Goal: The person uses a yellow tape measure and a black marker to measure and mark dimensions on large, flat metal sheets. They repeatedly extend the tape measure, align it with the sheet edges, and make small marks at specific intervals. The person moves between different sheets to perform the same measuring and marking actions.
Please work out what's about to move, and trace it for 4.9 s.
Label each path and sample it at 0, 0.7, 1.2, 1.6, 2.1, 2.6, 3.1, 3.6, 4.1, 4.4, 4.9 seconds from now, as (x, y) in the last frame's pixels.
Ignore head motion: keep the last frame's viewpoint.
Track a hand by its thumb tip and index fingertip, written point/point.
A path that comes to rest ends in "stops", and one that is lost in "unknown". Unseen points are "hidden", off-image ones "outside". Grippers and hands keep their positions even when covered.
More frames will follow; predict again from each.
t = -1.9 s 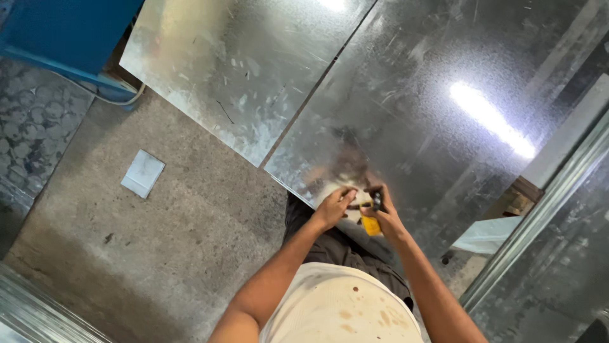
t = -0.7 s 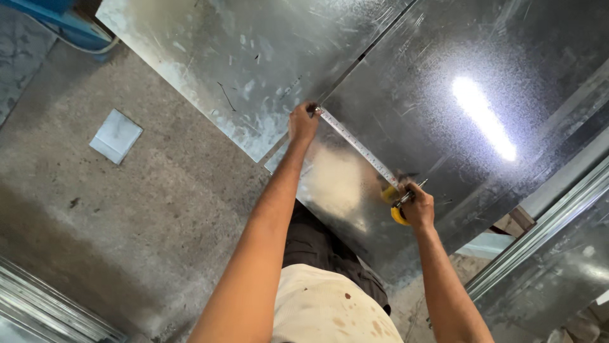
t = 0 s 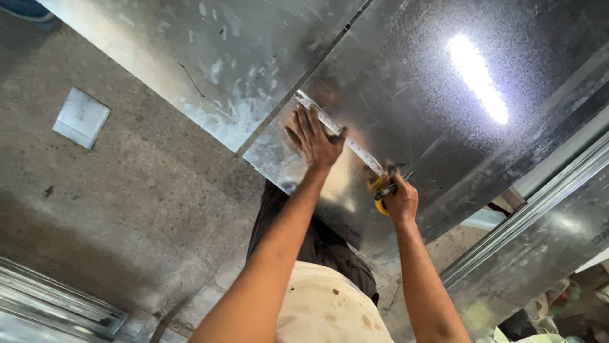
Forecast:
yellow tape measure: (383, 200) (370, 170) (372, 166) (372, 166) (372, 166) (372, 166) (372, 166) (372, 166) (376, 170) (412, 175) (392, 166)
black marker pen: (394, 186) (398, 155) (382, 113) (380, 116) (379, 117) (381, 117) (381, 118) (411, 119) (379, 185) (429, 183) (405, 177)
left hand: (348, 129)/(311, 104) (358, 123)/(344, 106) (360, 119)/(352, 104) (351, 117)/(352, 104) (351, 116)/(353, 103) (353, 115)/(354, 103) (352, 115)/(354, 103) (363, 114)/(348, 96) (366, 115)/(352, 101) (356, 107)/(342, 93) (378, 132)/(352, 107)
right hand: (384, 176)/(390, 180) (384, 146)/(391, 143) (362, 98)/(365, 92) (355, 99)/(360, 98) (354, 98)/(360, 98) (358, 98)/(362, 98) (358, 98)/(363, 97) (398, 103)/(398, 95) (363, 176)/(375, 164) (408, 182)/(422, 169) (386, 169)/(401, 158)

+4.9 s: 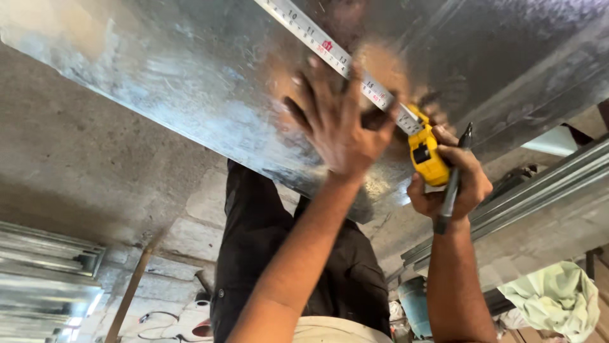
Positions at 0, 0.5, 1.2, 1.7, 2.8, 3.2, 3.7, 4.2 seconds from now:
yellow tape measure: (429, 157) (420, 141) stops
black marker pen: (454, 179) (486, 154) (457, 95) stops
left hand: (403, 97)/(353, 58) (402, 85)/(355, 53) (397, 81)/(346, 44) (393, 76)/(340, 41) (387, 79)/(338, 44) stops
right hand: (418, 164)/(446, 144) (467, 151)/(464, 104) (395, 70)/(404, 58) (393, 64)/(402, 55) (388, 62)/(396, 54) (393, 63)/(396, 48) (397, 66)/(399, 53) (396, 69)/(398, 53)

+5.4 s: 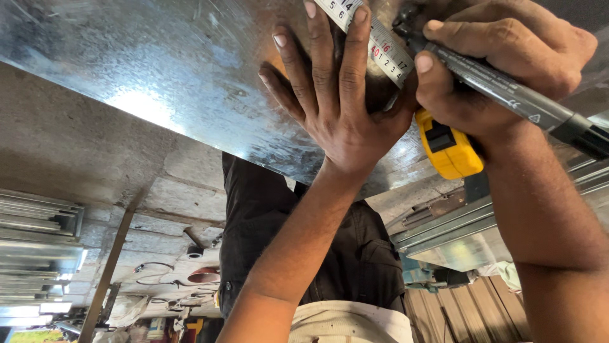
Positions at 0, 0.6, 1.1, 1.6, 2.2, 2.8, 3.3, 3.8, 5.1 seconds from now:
yellow tape measure: (449, 148) (449, 148) (449, 148) (439, 148) (373, 172) (312, 210) (305, 226) (297, 309) (279, 83)
black marker pen: (509, 95) (508, 91) (550, 67) (446, 167) (393, 195) (464, 209) (478, 218) (490, 215) (522, 226)
large wide galvanized metal sheet: (224, 57) (224, 57) (224, 57) (224, 57) (224, 57) (224, 57) (224, 57) (224, 57) outside
left hand: (422, 67)/(354, 20) (419, 69)/(355, 22) (428, 63)/(357, 20) (399, 73)/(333, 40) (346, 126)/(361, 124) (329, 174)/(315, 172) (345, 196)/(314, 164) (366, 264)/(337, 231) (314, 85)/outside
right hand: (436, 59)/(439, 34) (434, 51)/(441, 27) (500, 34)/(506, 11) (397, 175)/(444, 137) (368, 191)/(389, 175) (473, 201)/(479, 186) (488, 210)/(495, 203) (522, 206)/(481, 204) (517, 219)/(553, 215)

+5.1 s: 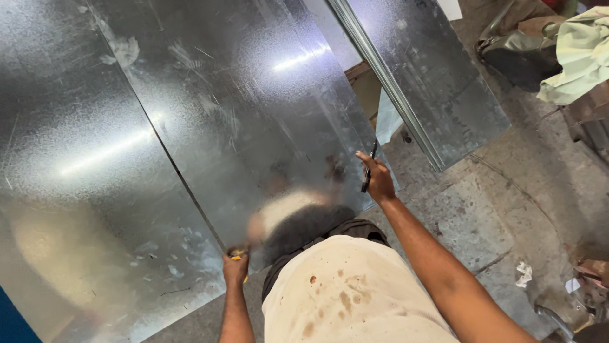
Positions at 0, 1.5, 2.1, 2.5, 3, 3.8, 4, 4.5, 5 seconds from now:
yellow tape measure: (239, 259) (254, 293) (248, 266) (244, 241) (284, 222) (290, 231) (291, 233) (286, 227) (251, 234)
black marker pen: (369, 166) hidden hidden (304, 173) (310, 182) (319, 196) (323, 201) (315, 193) (379, 170)
large wide galvanized metal sheet: (238, 86) (171, 178) (138, 158) (254, 95) (254, 95) (254, 95) (254, 95) (254, 95) (262, 65)
left hand: (248, 248)/(227, 244) (247, 281)/(229, 281) (244, 271)/(225, 271) (258, 232)/(256, 231) (313, 222)/(303, 217) (325, 232)/(311, 228) (323, 233)/(312, 231) (317, 225)/(308, 223) (262, 223)/(242, 213)

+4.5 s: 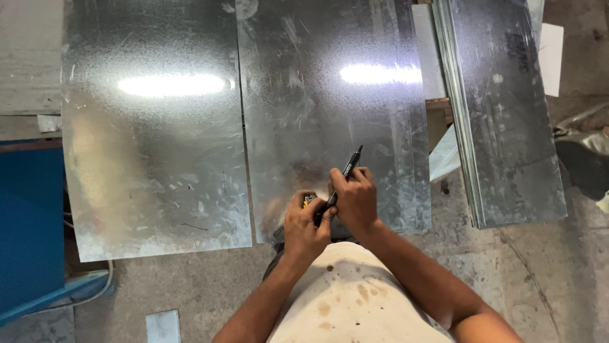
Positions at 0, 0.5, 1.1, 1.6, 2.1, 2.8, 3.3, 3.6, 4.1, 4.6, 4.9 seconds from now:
yellow tape measure: (307, 201) (263, 216) (259, 251) (258, 254) (256, 262) (257, 267) (259, 265) (260, 263) (263, 263) (264, 268) (268, 268)
black marker pen: (341, 182) (399, 198) (420, 217) (422, 221) (422, 226) (423, 226) (423, 222) (425, 225) (432, 230) (431, 234) (432, 229)
large wide galvanized metal sheet: (329, 76) (328, 70) (341, 58) (350, 56) (348, 66) (346, 68) (342, 65) (347, 67) (353, 66) (355, 67) (346, 70)
left hand: (334, 209)/(326, 207) (277, 210)/(262, 196) (277, 226)/(257, 221) (279, 232)/(262, 225) (273, 244)/(256, 235) (273, 251)/(255, 240) (272, 248)/(254, 239) (272, 250)/(254, 238) (275, 252)/(259, 240) (277, 255)/(262, 245) (278, 255)/(264, 245)
right hand: (332, 185)/(337, 187) (391, 189)/(404, 182) (402, 211)/(419, 201) (405, 214)/(420, 204) (405, 218)/(421, 209) (404, 219)/(422, 207) (404, 219)/(422, 205) (404, 218)/(425, 203) (408, 222)/(430, 203) (408, 229)/(431, 209) (408, 223)/(428, 211)

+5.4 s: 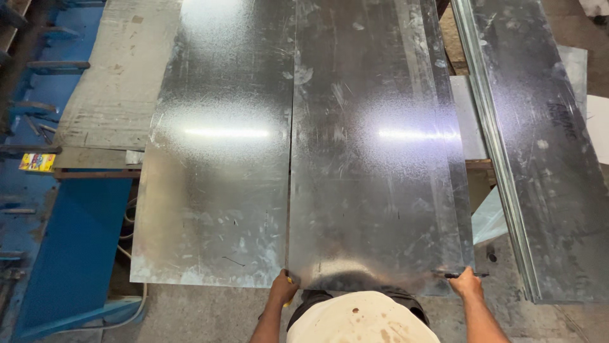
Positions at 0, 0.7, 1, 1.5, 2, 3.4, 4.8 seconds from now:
yellow tape measure: (288, 293) (313, 271) (366, 263) (364, 221) (342, 205) (339, 209) (287, 254)
black marker pen: (465, 275) (412, 247) (389, 247) (436, 224) (430, 212) (431, 205) (448, 250)
large wide galvanized metal sheet: (369, 119) (408, 120) (408, 120) (408, 120) (408, 120) (408, 120) (410, 70)
left hand: (300, 280)/(289, 267) (329, 258)/(319, 246) (378, 270)/(377, 244) (367, 232)/(363, 212) (349, 218)/(351, 202) (346, 219)/(345, 206) (307, 243)/(282, 238)
right hand: (436, 268)/(464, 260) (400, 245)/(410, 238) (377, 248)/(377, 239) (421, 224)/(425, 211) (416, 210)/(421, 206) (420, 203)/(424, 197) (430, 237)/(453, 229)

